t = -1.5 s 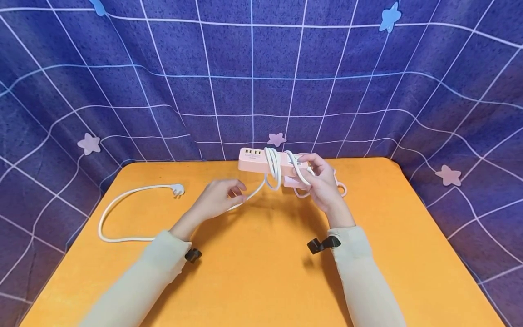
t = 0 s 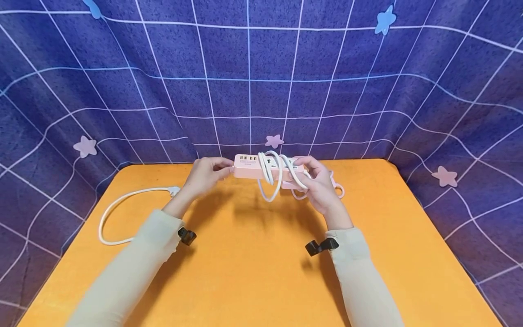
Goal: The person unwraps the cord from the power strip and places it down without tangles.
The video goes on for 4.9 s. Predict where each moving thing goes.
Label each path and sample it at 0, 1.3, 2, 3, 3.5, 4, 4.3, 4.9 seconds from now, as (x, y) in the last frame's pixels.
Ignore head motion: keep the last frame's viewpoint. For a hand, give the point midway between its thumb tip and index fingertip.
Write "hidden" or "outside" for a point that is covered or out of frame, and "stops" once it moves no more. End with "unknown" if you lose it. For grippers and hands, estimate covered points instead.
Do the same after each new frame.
left hand: (229, 167) (224, 136) (217, 153) (191, 219) (171, 233) (163, 231) (178, 216) (225, 189)

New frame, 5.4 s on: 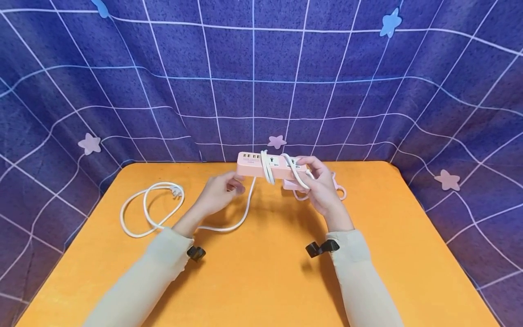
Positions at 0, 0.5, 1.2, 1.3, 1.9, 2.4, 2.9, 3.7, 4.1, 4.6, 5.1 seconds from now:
left hand: (238, 186) (244, 189) (244, 193) (244, 193) (234, 174) (232, 154) (230, 135) (230, 146) (230, 177) (224, 212) (213, 229)

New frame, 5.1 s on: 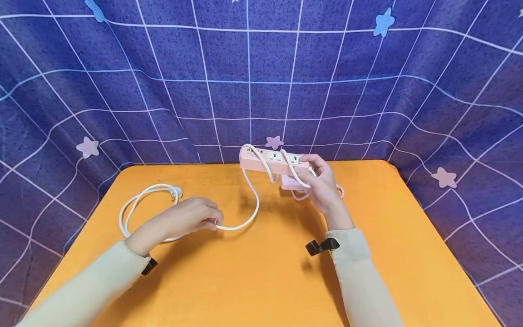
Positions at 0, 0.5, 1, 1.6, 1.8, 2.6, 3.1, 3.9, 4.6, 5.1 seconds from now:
left hand: (211, 230) (212, 231) (220, 219) (232, 182) (234, 180) (233, 171) (229, 149) (230, 146) (229, 203) (218, 223)

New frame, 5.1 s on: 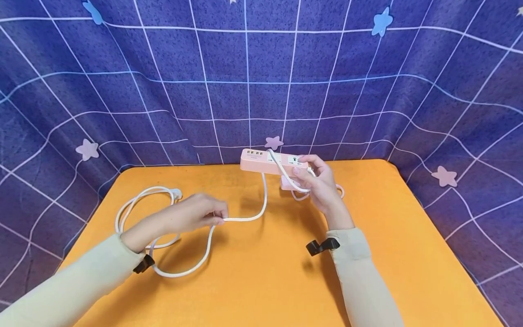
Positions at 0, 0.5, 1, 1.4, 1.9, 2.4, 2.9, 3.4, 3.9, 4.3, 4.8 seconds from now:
left hand: (217, 224) (200, 220) (199, 221) (199, 203) (231, 191) (245, 196) (246, 201) (242, 192) (231, 171) (227, 157) (215, 145)

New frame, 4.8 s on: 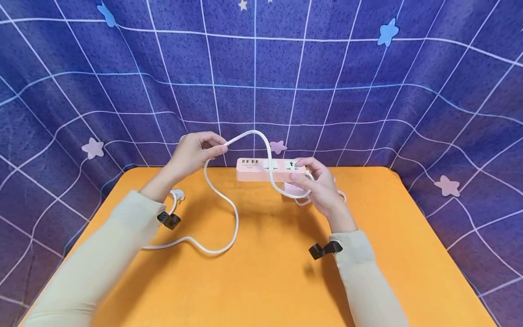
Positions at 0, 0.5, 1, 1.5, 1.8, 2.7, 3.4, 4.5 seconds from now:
pink power strip with white cord: (270, 170) (267, 170) (256, 173) (235, 176) (224, 179) (204, 186) stops
left hand: (221, 147) (206, 148) (180, 169) (151, 204) (134, 228) (100, 254) (114, 246) (210, 181)
right hand: (290, 172) (285, 172) (272, 175) (246, 177) (233, 178) (212, 186) (218, 183) (341, 168)

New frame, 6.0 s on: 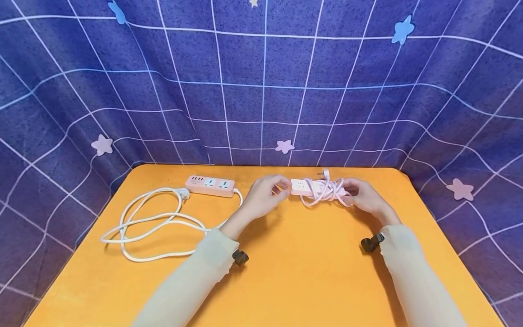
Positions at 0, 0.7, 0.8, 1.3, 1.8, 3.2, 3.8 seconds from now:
left hand: (283, 188) (288, 187) (290, 187) (291, 186) (288, 172) (299, 179) (300, 174)
right hand: (334, 192) (332, 193) (331, 193) (327, 189) (334, 184) (315, 193) (318, 187)

